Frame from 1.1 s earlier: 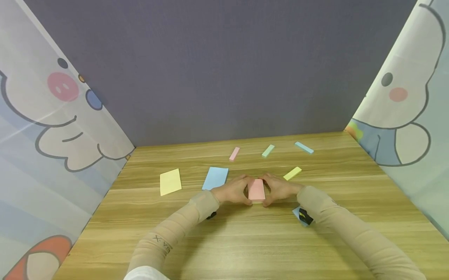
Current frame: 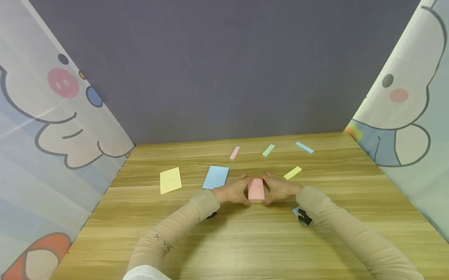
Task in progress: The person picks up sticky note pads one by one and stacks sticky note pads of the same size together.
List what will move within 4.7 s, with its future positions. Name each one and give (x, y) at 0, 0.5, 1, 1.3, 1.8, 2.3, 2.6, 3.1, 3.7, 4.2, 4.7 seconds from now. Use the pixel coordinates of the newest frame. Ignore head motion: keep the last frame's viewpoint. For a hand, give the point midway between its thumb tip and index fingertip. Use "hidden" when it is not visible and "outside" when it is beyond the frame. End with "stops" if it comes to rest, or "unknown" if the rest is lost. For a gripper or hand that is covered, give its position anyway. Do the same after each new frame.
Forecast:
right hand: (260, 195) (260, 195) (261, 194) (260, 195) (261, 195) (262, 193) (269, 189) (292, 197) (306, 219) (305, 218) (301, 218)

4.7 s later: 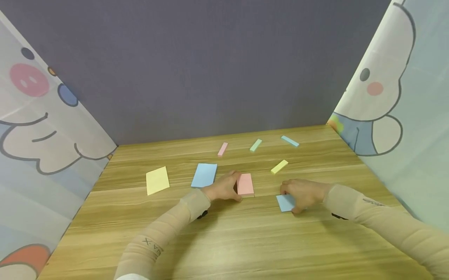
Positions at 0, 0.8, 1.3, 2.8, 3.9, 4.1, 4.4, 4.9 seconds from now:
small blue sticky note pad: (289, 202) (284, 198) (276, 193) (250, 182) stops
right hand: (290, 209) (285, 204) (277, 196) (250, 185) (244, 187) (244, 187) (244, 184) (252, 183)

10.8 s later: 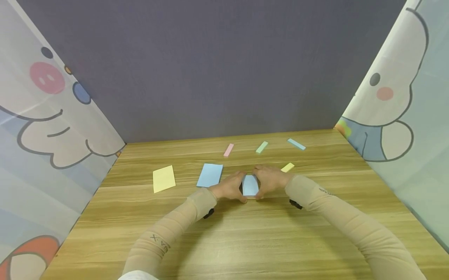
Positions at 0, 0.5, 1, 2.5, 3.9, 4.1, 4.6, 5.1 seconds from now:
large blue sticky note pad: (210, 176) (210, 176) (210, 176) (214, 175) (218, 173) (220, 172) (224, 172) (224, 172)
left hand: (247, 189) (237, 185) (202, 183) (203, 185) (212, 185) (214, 185) (216, 183) (216, 182)
right hand: (254, 191) (251, 173) (242, 161) (228, 169) (233, 172) (235, 172) stops

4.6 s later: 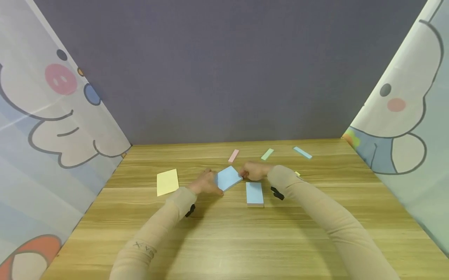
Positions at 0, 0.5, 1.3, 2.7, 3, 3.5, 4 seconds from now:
left hand: (220, 189) (220, 188) (219, 190) (221, 182) (221, 181) stops
right hand: (245, 178) (242, 177) (235, 177) (240, 178) stops

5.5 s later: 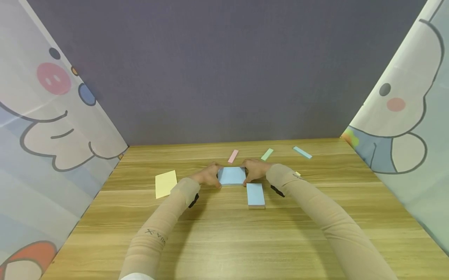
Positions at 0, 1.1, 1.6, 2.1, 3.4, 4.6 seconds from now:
left hand: (221, 180) (221, 178) (222, 179) (221, 178) (167, 182) (172, 186)

